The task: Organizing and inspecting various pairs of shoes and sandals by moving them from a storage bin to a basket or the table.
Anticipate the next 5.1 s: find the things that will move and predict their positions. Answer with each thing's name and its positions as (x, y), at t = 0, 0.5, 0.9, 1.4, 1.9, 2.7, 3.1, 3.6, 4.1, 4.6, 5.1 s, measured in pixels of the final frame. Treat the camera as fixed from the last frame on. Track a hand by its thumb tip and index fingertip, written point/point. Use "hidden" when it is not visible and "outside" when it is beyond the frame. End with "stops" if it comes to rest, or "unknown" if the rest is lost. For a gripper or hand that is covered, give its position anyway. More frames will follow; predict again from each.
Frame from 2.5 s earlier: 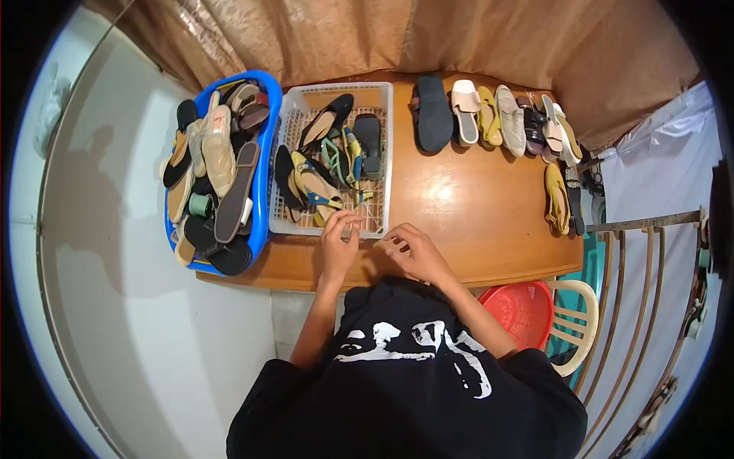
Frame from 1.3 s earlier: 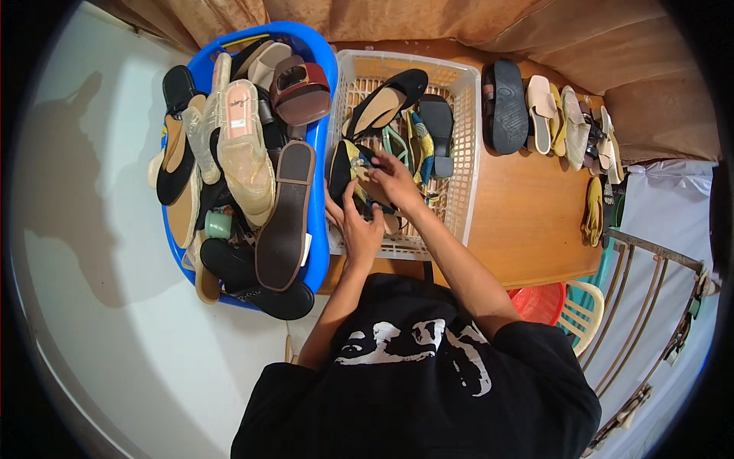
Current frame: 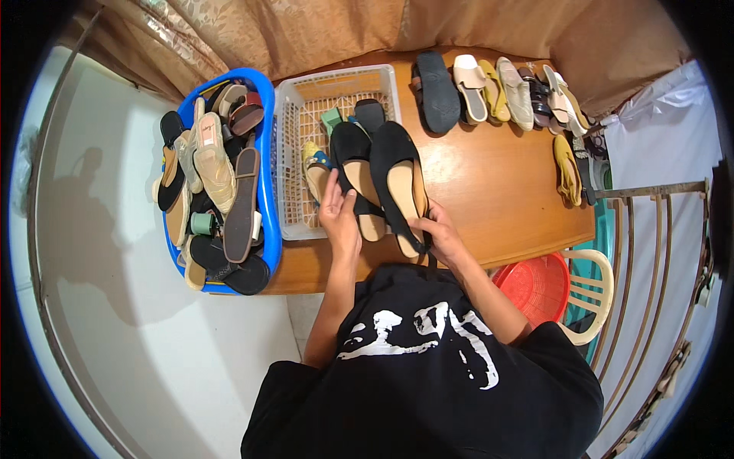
black slingback flat: (357, 179) (439, 210) (424, 212) (446, 218) (426, 202) (413, 202) (423, 208) (425, 209) (415, 217) (405, 203) (429, 206)
black slingback flat: (399, 186) (451, 188) (452, 204) (462, 202) (483, 210) (450, 247) (453, 249) (456, 237) (457, 246) (451, 237) (462, 238)
left hand: (353, 193)/(336, 172) (414, 206)/(418, 191) (409, 217)/(416, 200) (417, 223)/(436, 204) (415, 225)/(404, 175) (369, 171)/(405, 154) (384, 180)/(401, 148) (384, 174)/(404, 147) (373, 174)/(384, 153) (350, 160)/(369, 142) (372, 169)/(416, 154)
right hand: (409, 224)/(405, 199) (441, 228)/(441, 211) (480, 220)/(467, 205) (461, 221)/(468, 191) (490, 230)/(500, 187) (460, 285)/(457, 219) (453, 292)/(448, 228) (462, 272)/(460, 208) (466, 289)/(461, 220) (466, 283)/(471, 248) (472, 282)/(475, 253)

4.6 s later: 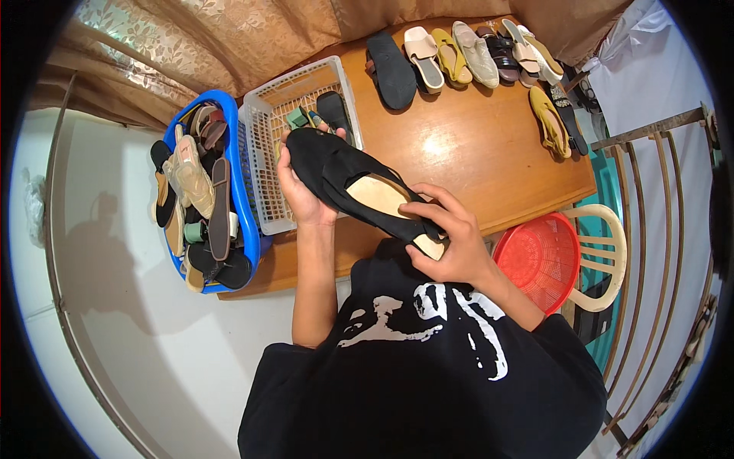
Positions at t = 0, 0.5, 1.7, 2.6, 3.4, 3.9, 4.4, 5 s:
black slingback flat: (333, 176) (349, 172) (470, 133) (516, 133) (525, 130) stops
black slingback flat: (376, 199) (382, 197) (478, 155) (519, 143) (528, 137) stops
left hand: (283, 148)/(299, 129) (300, 152)/(339, 128) (425, 109)/(427, 80) (491, 107)/(490, 112) (518, 119)/(511, 113) (502, 143)/(490, 123) (440, 196)/(443, 181) (328, 221)/(328, 214)
right hand: (416, 248)/(409, 209) (418, 245)/(410, 213) (515, 214)/(501, 163) (517, 184)/(522, 170) (529, 175)/(536, 168) (535, 176)/(552, 172) (516, 170)/(520, 148) (408, 197)/(400, 176)

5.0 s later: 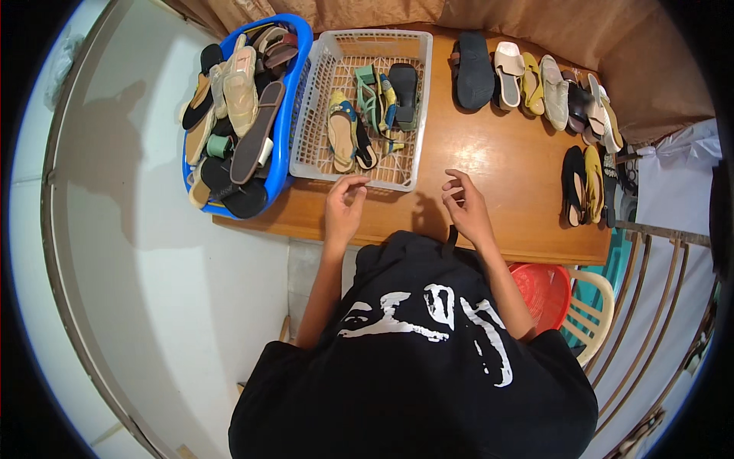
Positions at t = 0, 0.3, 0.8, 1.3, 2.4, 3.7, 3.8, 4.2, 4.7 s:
yellow and blue patterned heel: (341, 131) (341, 131) (347, 129) (346, 130) (378, 128) (425, 189) (423, 189) (473, 176) (493, 155)
yellow and blue patterned heel: (387, 106) (387, 106) (394, 110) (386, 115) (445, 122) (441, 224) (437, 222) (421, 210) (431, 198)
left hand: (362, 188)/(365, 181) (340, 159)/(337, 142) (358, 175)/(357, 146) (354, 158)/(341, 152) (349, 155)/(387, 153) (406, 173)/(450, 188) (405, 173)/(447, 191) (394, 174)/(438, 192) (412, 171)/(447, 189)
right hand: (448, 196)/(448, 174) (395, 187)/(400, 161) (383, 168)/(390, 148) (377, 162)/(385, 143) (420, 194)/(430, 158) (511, 216)/(481, 184) (510, 217)/(479, 183) (500, 205)/(484, 149) (465, 202)/(478, 180)

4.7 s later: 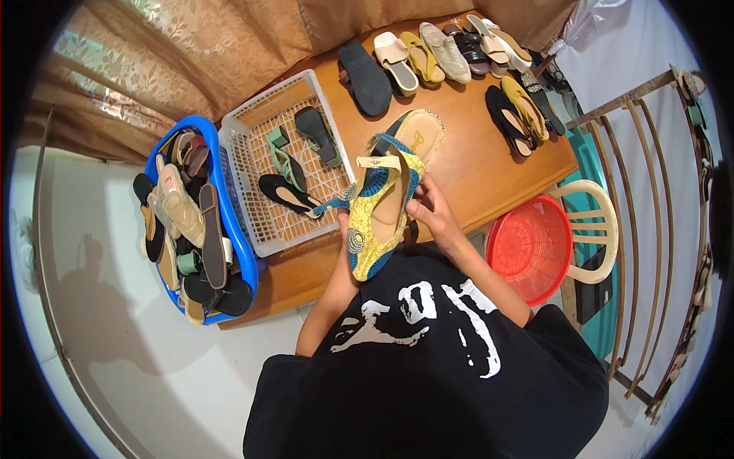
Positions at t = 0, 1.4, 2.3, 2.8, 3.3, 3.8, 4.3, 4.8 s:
yellow and blue patterned heel: (413, 143) (506, 122) (482, 100) (482, 99) (484, 100) stops
yellow and blue patterned heel: (378, 213) (507, 177) (491, 131) (491, 127) stops
left hand: (353, 198)/(393, 195) (494, 160)/(490, 148) (480, 124)/(477, 128) (483, 125)/(462, 110) (485, 127)/(457, 103) (461, 168)/(428, 139) (364, 220)/(347, 207) (309, 219)/(298, 208)
right hand: (408, 200)/(412, 172) (506, 158)/(494, 151) (502, 153)/(496, 154) (503, 148)/(498, 152) (504, 153)/(500, 157) (487, 169)/(477, 165) (403, 205)/(392, 197) (349, 228)/(344, 219)

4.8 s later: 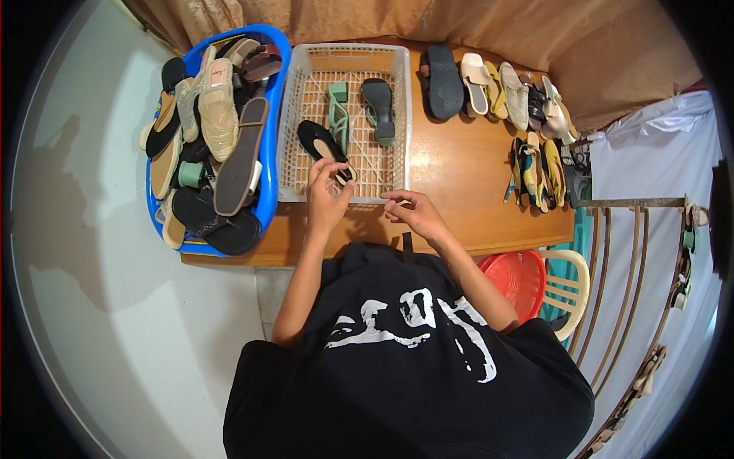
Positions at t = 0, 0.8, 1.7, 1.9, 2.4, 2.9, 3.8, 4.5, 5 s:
green strappy heeled sandal: (338, 112) (343, 117) (334, 137) (369, 160) (401, 174) (406, 180) (428, 187) (508, 214) (508, 199)
green strappy heeled sandal: (378, 110) (380, 107) (405, 128) (439, 136) (464, 157) (470, 161) (478, 180) (514, 187) (508, 179)
left hand: (352, 183)/(345, 168) (360, 155)/(342, 136) (313, 154)/(320, 126) (344, 182)/(349, 151) (382, 202)/(386, 168) (388, 205)/(394, 170) (404, 199)/(428, 173) (505, 175)/(478, 165) (494, 159)/(492, 165)
right hand: (389, 208)/(383, 198) (373, 154)/(387, 124) (406, 159)/(421, 130) (430, 185)/(438, 153) (451, 213)/(439, 189) (433, 220)/(417, 198) (499, 169)/(487, 157) (514, 178)/(515, 167) (507, 178)/(506, 167)

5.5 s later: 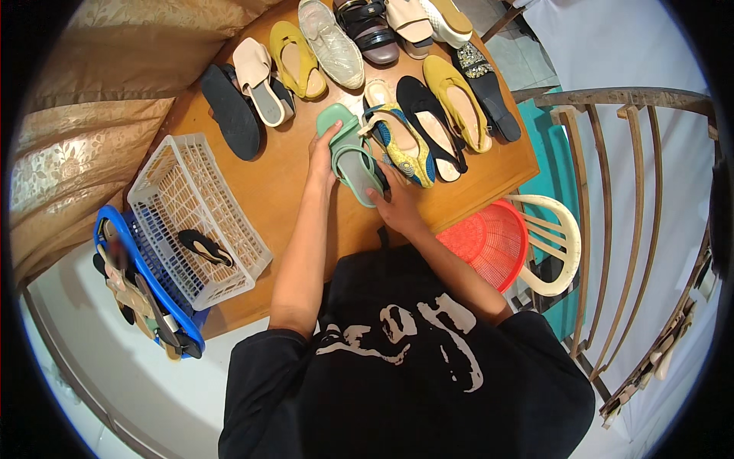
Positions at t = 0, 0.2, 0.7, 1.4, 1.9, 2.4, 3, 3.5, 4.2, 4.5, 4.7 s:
black flat with tan insole: (205, 247) (205, 247) (205, 247) (205, 247) (205, 247) (205, 247) (205, 247) (210, 235) (196, 237) (183, 291) (187, 322)
left hand: (338, 122)/(349, 125) (346, 119)/(350, 120) (342, 118)/(338, 118) (328, 136)/(339, 127) (303, 234)/(322, 210) (235, 315)/(245, 291) (212, 278)/(206, 265) (227, 241)/(228, 232) (217, 254)/(209, 240) (197, 297)/(190, 284) (200, 325)/(196, 313)
right hand: (369, 192)/(380, 164) (380, 187)/(386, 164) (374, 199)/(380, 164) (374, 199)/(371, 162) (380, 227)/(374, 197) (274, 286)/(263, 276) (230, 288)/(225, 283) (239, 255)/(227, 232) (217, 246)/(212, 233) (206, 300)/(195, 287) (213, 332)/(199, 321)

